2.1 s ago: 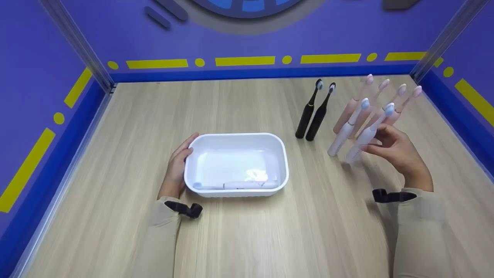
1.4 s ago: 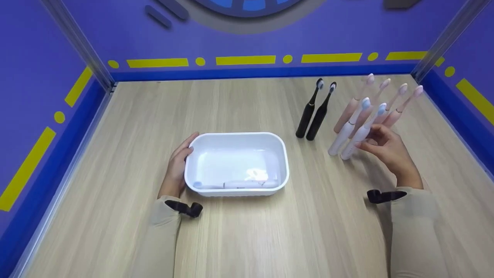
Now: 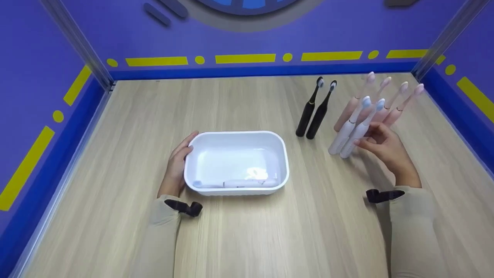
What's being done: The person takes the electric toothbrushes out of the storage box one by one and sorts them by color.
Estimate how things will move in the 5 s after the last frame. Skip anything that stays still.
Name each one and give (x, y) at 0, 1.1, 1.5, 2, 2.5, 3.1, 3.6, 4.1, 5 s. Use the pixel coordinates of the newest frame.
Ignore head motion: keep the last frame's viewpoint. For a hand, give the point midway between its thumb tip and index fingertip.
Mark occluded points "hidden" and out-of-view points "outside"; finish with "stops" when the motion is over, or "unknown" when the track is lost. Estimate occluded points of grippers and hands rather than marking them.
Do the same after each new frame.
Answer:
right hand: (360, 138) (381, 126) (383, 123) (348, 130) (319, 135) (280, 141) (258, 149) (243, 158) (239, 176)

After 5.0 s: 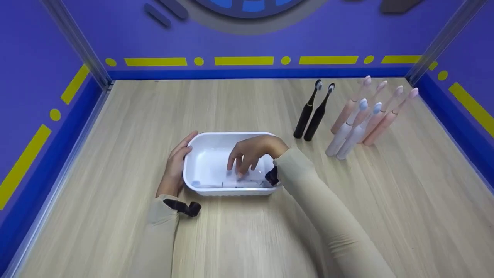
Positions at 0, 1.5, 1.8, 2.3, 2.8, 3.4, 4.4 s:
white electric toothbrush: (234, 184) (236, 184) (236, 182) (234, 176) (234, 169) (242, 161) (269, 139)
right hand: (238, 177) (241, 187) (241, 184) (240, 180) (240, 173) (247, 165) (273, 146)

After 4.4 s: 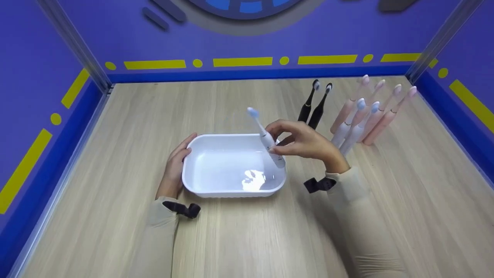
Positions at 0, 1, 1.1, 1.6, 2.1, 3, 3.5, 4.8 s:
white electric toothbrush: (267, 140) (322, 139) (328, 139) (355, 136) (373, 135) (372, 138) (370, 139) (368, 137)
right hand: (271, 147) (327, 145) (332, 146) (357, 144) (373, 141) (372, 141) (368, 140) (374, 138)

